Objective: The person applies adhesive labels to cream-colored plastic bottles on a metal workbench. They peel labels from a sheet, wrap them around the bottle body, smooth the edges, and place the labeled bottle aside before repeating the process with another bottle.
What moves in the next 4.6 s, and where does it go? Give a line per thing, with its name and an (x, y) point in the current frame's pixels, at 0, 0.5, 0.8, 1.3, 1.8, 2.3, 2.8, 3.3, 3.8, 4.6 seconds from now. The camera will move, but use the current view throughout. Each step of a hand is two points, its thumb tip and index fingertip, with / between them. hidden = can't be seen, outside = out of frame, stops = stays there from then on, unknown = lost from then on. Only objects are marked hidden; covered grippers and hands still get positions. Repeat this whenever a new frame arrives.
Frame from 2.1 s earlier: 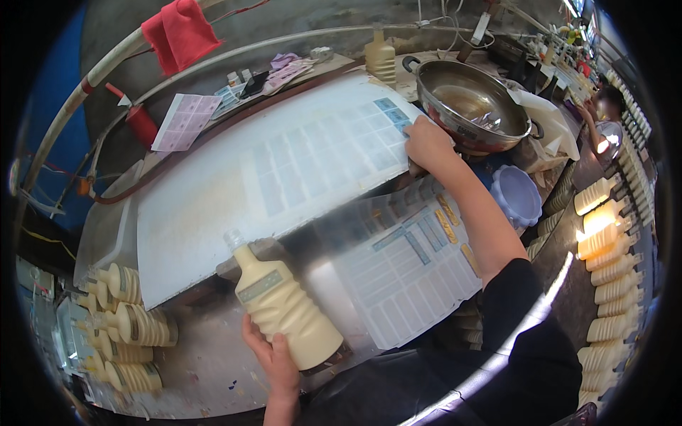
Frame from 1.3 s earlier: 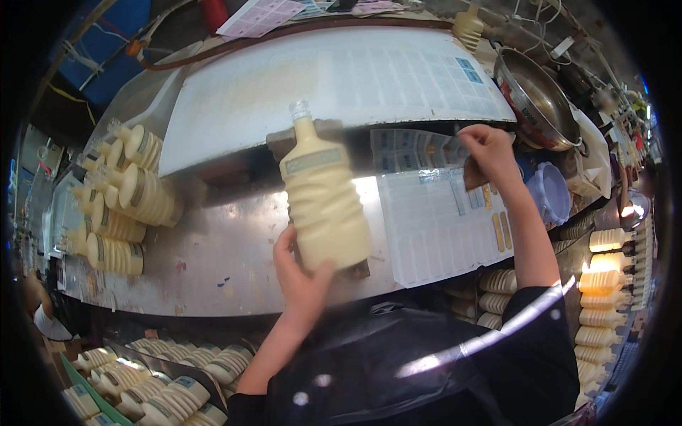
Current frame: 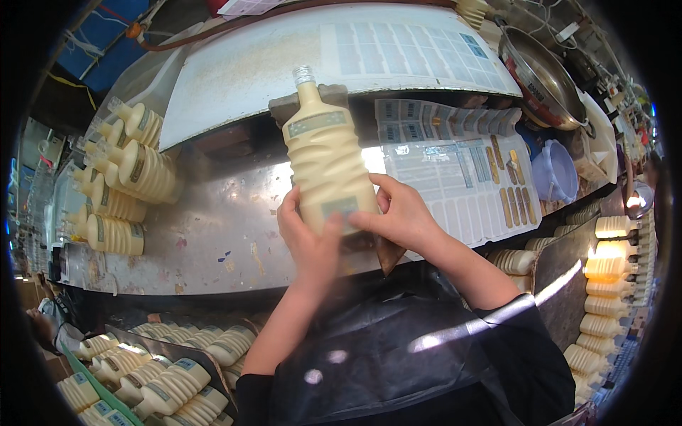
brown flat scraper: (389, 253) (390, 252) (385, 250) (394, 246) (386, 249) (388, 251) (346, 188) (358, 189) (368, 190) hidden
left hand: (336, 213)/(295, 189) (331, 216)/(298, 190) (326, 206)/(296, 188) (322, 209)/(297, 188) (326, 209)/(298, 188) (324, 218)/(297, 188) (338, 226)/(295, 192) (281, 213)/(299, 188) (322, 206)/(296, 184) (297, 202)/(300, 184)
right hand: (354, 219)/(360, 183) (355, 209)/(359, 187) (351, 209)/(357, 191) (357, 203)/(357, 187) (352, 208)/(359, 192) (356, 201)/(357, 188) (367, 198)/(350, 181) (326, 276)/(327, 270) (377, 195)/(381, 171) (332, 264)/(315, 251)

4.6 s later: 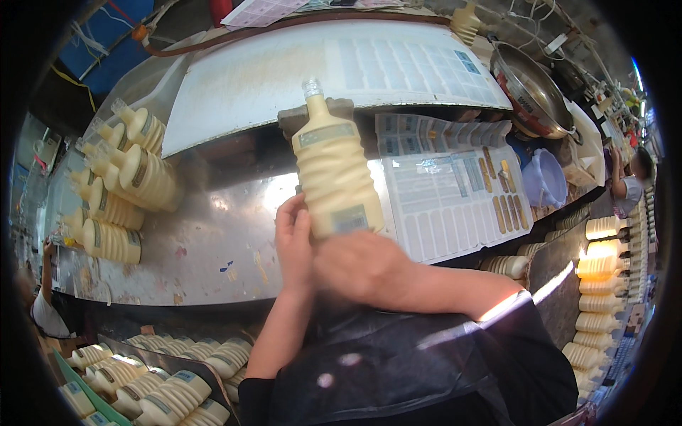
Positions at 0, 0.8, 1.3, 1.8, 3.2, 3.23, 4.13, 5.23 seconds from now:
cream ribbed bottle: (335, 170) (322, 175) (309, 178) (321, 176) (330, 169) (330, 170) (333, 177) (331, 178)
brown flat scraper: hidden hidden (377, 235) hidden (404, 190) (395, 181) (370, 180) (367, 179)
blue barcode label: (350, 219) (338, 220) (331, 220) hidden hidden hidden hidden hidden
gold strip label: (500, 215) (500, 215) (500, 215) (493, 220) (353, 137) (343, 130) (324, 140) (323, 143)
left hand: (302, 212)/(304, 195) (332, 240)/(293, 204) (325, 235)/(286, 208) (325, 236)/(308, 202) (318, 197)/(284, 166) (312, 189)/(285, 160) (300, 145)/(292, 140) (296, 148)/(288, 141)
right hand: (340, 271)/(324, 258) (358, 242)/(354, 233) (390, 224)/(380, 217) (486, 256)/(490, 239) (368, 133)/(368, 146) (361, 126)/(361, 140) (348, 133)/(353, 142) (345, 132)/(348, 141)

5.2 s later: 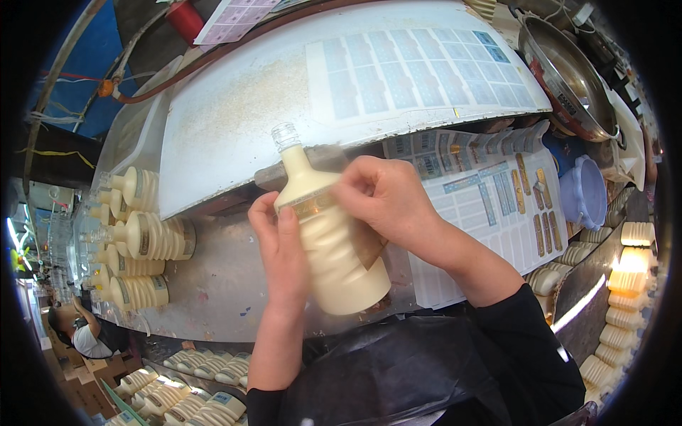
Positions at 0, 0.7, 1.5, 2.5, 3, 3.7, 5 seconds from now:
gold strip label: (312, 203) (309, 204) (314, 201) (314, 199) (317, 196) (312, 200) (285, 218)
left hand: (284, 209)/(278, 194) (282, 210)/(279, 194) (298, 192)/(283, 186) (307, 196)/(284, 187) (307, 196)/(284, 188) (293, 195)/(287, 187) (259, 208)/(295, 183)
right hand: (336, 188)/(344, 192) (335, 188)/(345, 193) (335, 189)/(344, 192) (330, 191)/(337, 178) (335, 185)/(337, 175) (337, 182)/(337, 180) (333, 191)/(345, 176)

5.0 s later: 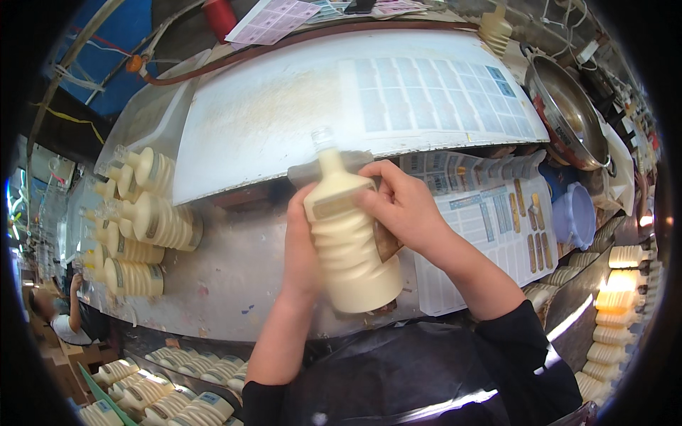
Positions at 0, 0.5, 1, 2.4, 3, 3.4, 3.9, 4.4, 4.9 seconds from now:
brown flat scraper: (387, 241) (390, 244) (391, 243) (386, 183) (367, 166) (327, 208) (319, 192) (312, 178) (339, 161)
left hand: (289, 202)/(320, 184) (310, 197)/(321, 189) (306, 200)/(317, 189) (315, 198)/(319, 192) (315, 201)/(317, 192) (302, 206)/(315, 195) (294, 213)/(319, 198) (316, 204)/(320, 199) (314, 209)/(321, 199)
right hand: (360, 194)/(367, 183) (353, 201)/(367, 182) (360, 198)/(368, 181) (387, 180)/(383, 166) (375, 171)/(371, 149) (354, 236)/(331, 222) (327, 255)/(300, 235) (333, 179)/(322, 150) (353, 167)/(350, 138)

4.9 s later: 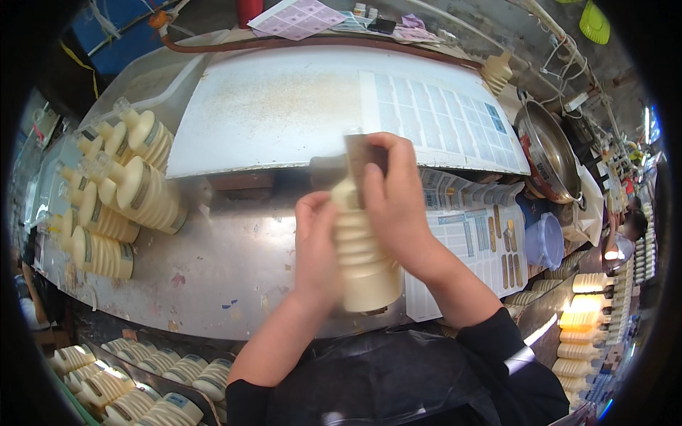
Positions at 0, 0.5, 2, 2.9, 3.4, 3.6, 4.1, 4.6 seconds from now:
cream ribbed bottle: (364, 240) (364, 238) (352, 235) (357, 233) (358, 231) (358, 232) (349, 235) (356, 236)
brown flat scraper: (362, 160) (354, 158) (391, 146) (355, 153) (363, 155) (386, 161) (387, 155) (338, 167)
left hand: (328, 202)/(333, 194) (319, 201)/(333, 196) (319, 202)/(311, 187) (374, 249)/(317, 199) (370, 246)/(328, 192) (363, 247)/(320, 189) (348, 245)/(303, 195) (361, 254)/(316, 201)
right hand: (376, 167)/(376, 140) (366, 169)/(364, 142) (395, 163)/(398, 135) (365, 163)/(365, 145) (370, 166)/(368, 144) (393, 171)/(397, 147) (389, 171)/(395, 148) (347, 197)/(348, 187)

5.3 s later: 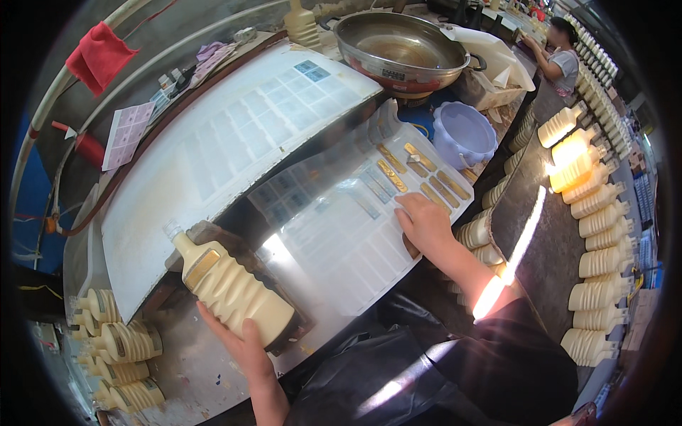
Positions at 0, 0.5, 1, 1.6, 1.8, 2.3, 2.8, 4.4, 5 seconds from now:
brown flat scraper: (411, 245) (427, 233) (387, 182) (380, 170) (374, 168) (388, 190) (317, 340) hidden (364, 305)
gold strip label: (202, 267) (200, 269) (204, 265) (204, 268) (204, 269) (206, 266) (209, 254) (211, 259) (208, 254)
clear label with gold emblem: hidden hidden hidden hidden hidden hidden (262, 312) hidden (298, 269)
left hand: (247, 322)/(201, 299) (243, 323)/(204, 304) (246, 323)/(205, 303) (245, 324)/(206, 304) (247, 323)/(207, 304) (248, 320)/(209, 299) (236, 326)/(221, 306) (259, 333)/(227, 314) (236, 336)/(225, 313)
right hand: (400, 209)/(400, 202) (421, 198)/(420, 190) (379, 150)/(374, 137) (366, 140)/(361, 127) (358, 142)/(357, 133) (363, 171)/(365, 168) (267, 317)/(275, 316) (481, 123)/(490, 122) (302, 273)/(310, 275)

